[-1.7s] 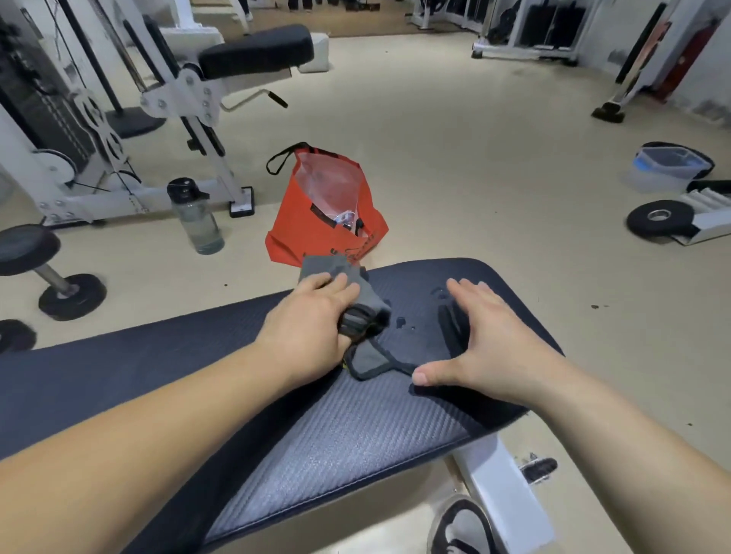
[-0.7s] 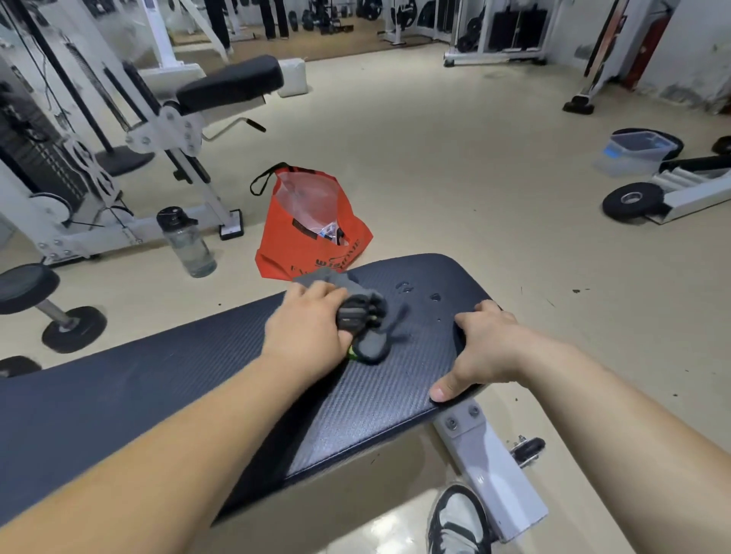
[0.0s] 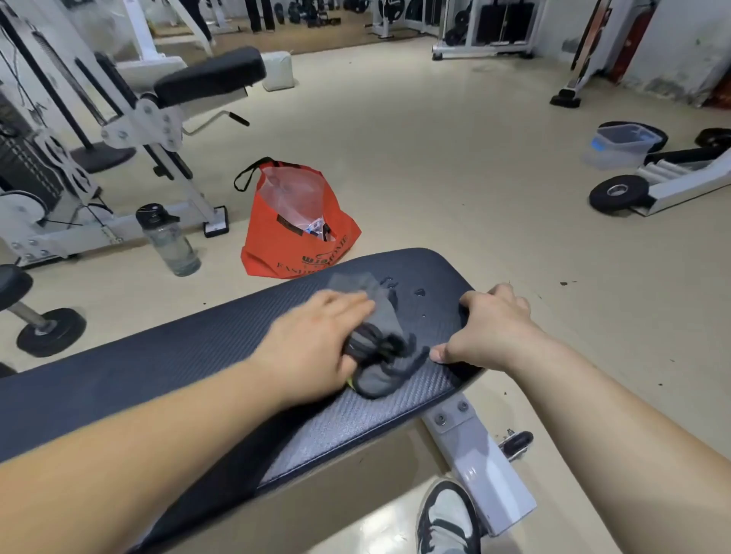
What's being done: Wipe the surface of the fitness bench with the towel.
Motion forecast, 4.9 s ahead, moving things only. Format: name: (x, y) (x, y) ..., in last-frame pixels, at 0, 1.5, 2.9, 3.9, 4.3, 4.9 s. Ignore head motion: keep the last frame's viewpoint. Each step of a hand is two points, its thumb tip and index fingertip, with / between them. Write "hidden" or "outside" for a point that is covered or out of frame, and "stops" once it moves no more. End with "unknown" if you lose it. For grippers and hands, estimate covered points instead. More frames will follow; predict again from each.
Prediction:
gray and green towel: (375, 331) (451, 342) (373, 331) (307, 354) (386, 332) (398, 280)
left hand: (350, 349)/(369, 298) (424, 361)/(453, 320) (350, 360)/(368, 308) (294, 362)/(265, 312) (235, 330)/(240, 329) (262, 373)/(262, 353)
right hand: (427, 349)/(458, 308) (490, 270)/(475, 296) (420, 299)/(424, 316) (302, 340)/(315, 335) (401, 312)/(420, 292) (399, 299)/(439, 277)

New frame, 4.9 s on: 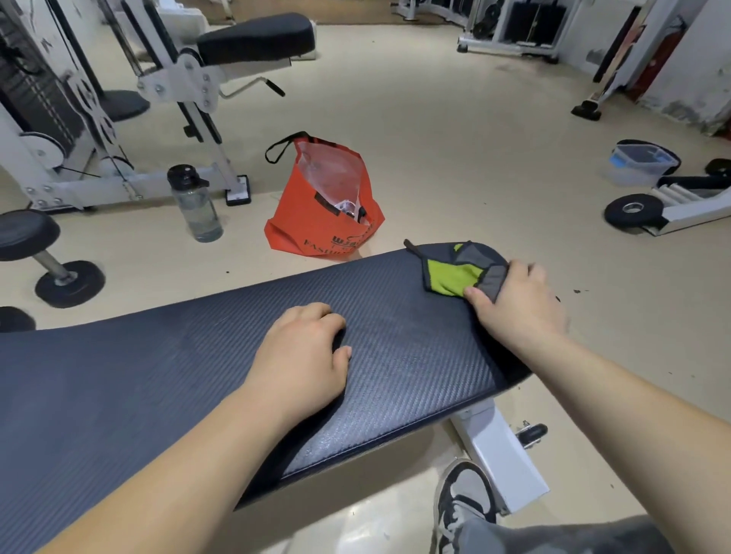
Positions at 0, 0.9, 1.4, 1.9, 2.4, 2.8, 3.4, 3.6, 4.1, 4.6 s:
gray and green towel: (466, 272) (371, 318) (413, 247) (362, 269) (469, 278) (338, 352) (302, 285) (254, 289) (243, 293) (223, 364)
left hand: (349, 346)/(343, 328) (336, 342)/(343, 333) (292, 316)/(303, 309) (262, 332)/(267, 331) (290, 356)/(300, 352) (289, 365)/(297, 366) (217, 348)/(227, 339) (182, 352)/(192, 344) (168, 351)/(181, 341) (158, 390)/(172, 385)
right hand: (468, 290)/(504, 273) (380, 353)/(385, 328) (405, 260)/(419, 255) (366, 293)/(380, 281) (468, 297)/(491, 303) (347, 373)/(365, 346) (304, 296)/(327, 281) (236, 311)/(268, 295) (226, 318)/(258, 305) (209, 414)/(241, 386)

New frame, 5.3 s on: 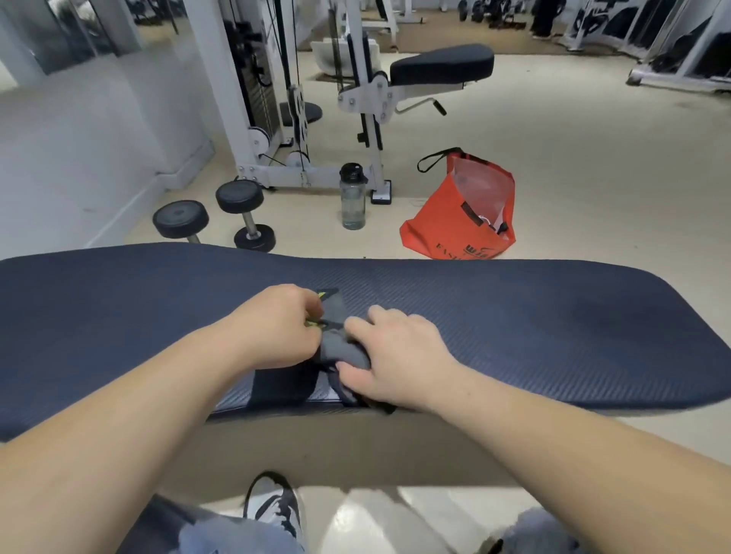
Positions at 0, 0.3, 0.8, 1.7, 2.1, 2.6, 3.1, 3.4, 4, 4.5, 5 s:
gray and green towel: (340, 345) (425, 270) (383, 260) (339, 273) (289, 343) (282, 362) (231, 326) (285, 257) (204, 289) (250, 286) (246, 263)
left hand: (314, 322)/(323, 314) (316, 337)/(320, 326) (275, 329)/(289, 314) (260, 315)/(278, 313) (244, 327)/(254, 334) (234, 335)/(249, 341) (190, 328)/(208, 329) (178, 330)/(201, 327) (141, 337)/(161, 334) (128, 345)/(144, 347) (104, 350)/(124, 347)
right hand: (339, 363)/(354, 336) (409, 292)/(425, 281) (388, 267)/(402, 259) (346, 278)/(362, 270) (293, 372)/(313, 349) (289, 395)/(311, 368) (230, 341)/(251, 317) (275, 271)/(297, 259) (194, 319)/(218, 300) (235, 309)/(262, 293) (231, 270)/(261, 264)

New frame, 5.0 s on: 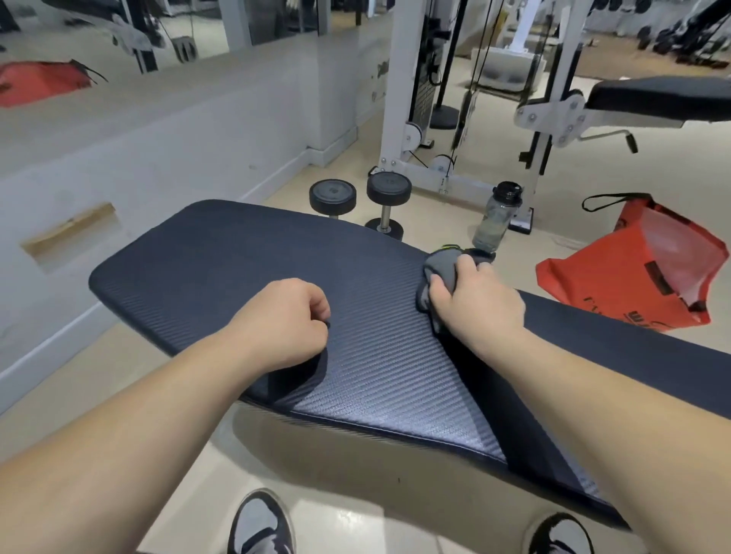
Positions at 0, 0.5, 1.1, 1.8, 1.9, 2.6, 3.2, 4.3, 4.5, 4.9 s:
gray and green towel: (445, 272) (439, 250) (431, 253) (403, 274) (368, 296) (381, 244) (362, 231) (238, 273) (243, 236) (139, 277)
left hand: (311, 323)/(327, 326) (315, 314)/(331, 305) (285, 303)/(302, 306) (246, 317)/(270, 313) (252, 318)/(274, 312) (255, 295)/(273, 284) (229, 287)/(245, 267) (148, 302)/(170, 286) (114, 304)/(136, 283) (100, 300)/(118, 268)
right hand: (433, 276)/(456, 277) (427, 252)/(455, 257) (419, 253)/(447, 256) (387, 284)/(418, 282) (350, 314)/(381, 301) (373, 246)/(399, 246) (347, 239)/(375, 238) (232, 283)/(265, 275) (225, 247)/(255, 237) (129, 298)/(167, 288)

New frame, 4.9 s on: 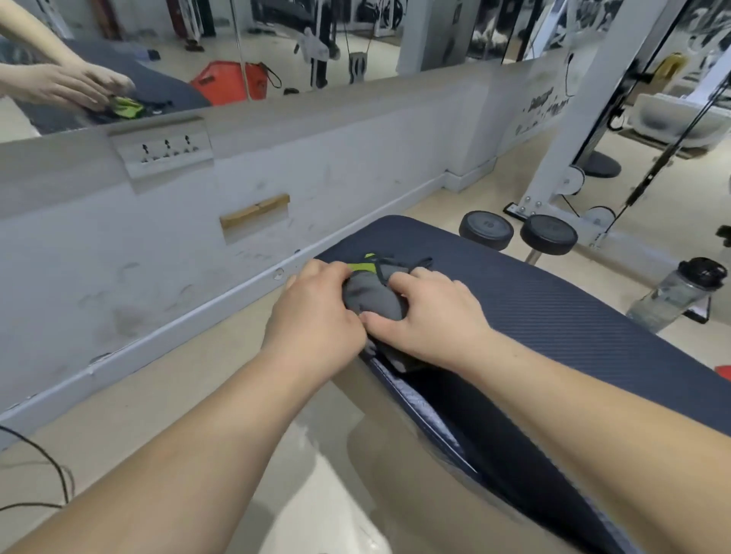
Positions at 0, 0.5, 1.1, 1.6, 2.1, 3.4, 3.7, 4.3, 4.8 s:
gray and green towel: (375, 295) (377, 272) (452, 226) (573, 304) (491, 344) (312, 298) (316, 246) (417, 210) (573, 263)
left hand: (344, 312)/(353, 278) (392, 309)/(371, 284) (469, 253)/(456, 231) (549, 328)/(564, 299) (524, 402)/(494, 369) (317, 302)/(299, 305) (322, 244)/(314, 245) (422, 210)/(414, 212) (586, 271)/(570, 271)
right hand: (361, 314)/(394, 312) (438, 319)/(444, 296) (564, 289)/(561, 298) (630, 301)/(597, 282) (576, 382)/(574, 407) (453, 325)/(446, 324) (413, 266)/(415, 271) (512, 249)/(503, 257) (663, 298)/(644, 281)

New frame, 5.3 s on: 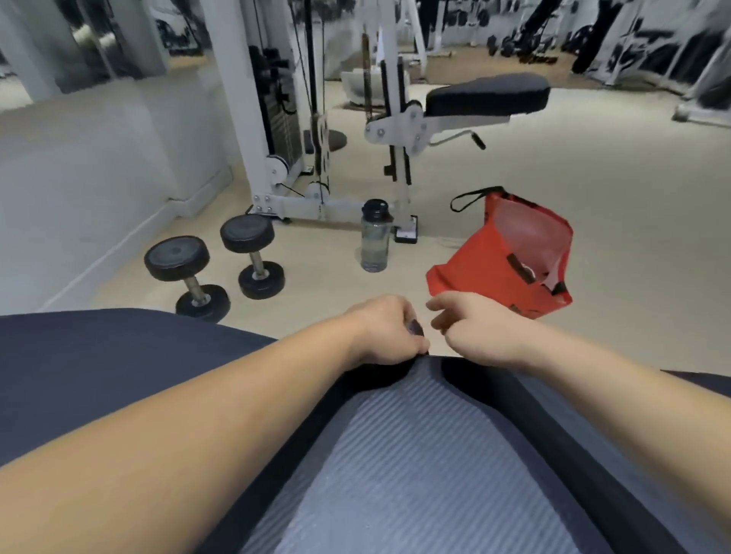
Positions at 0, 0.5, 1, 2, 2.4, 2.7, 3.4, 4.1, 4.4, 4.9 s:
gray and green towel: (416, 332) (550, 336) outside outside outside outside outside outside outside outside
left hand: (431, 345)/(417, 335) (540, 320)/(551, 308) (703, 371)/(727, 354) outside outside outside outside outside outside unknown
right hand: (458, 337)/(430, 308) (542, 349)/(553, 349) outside outside outside outside outside outside outside outside

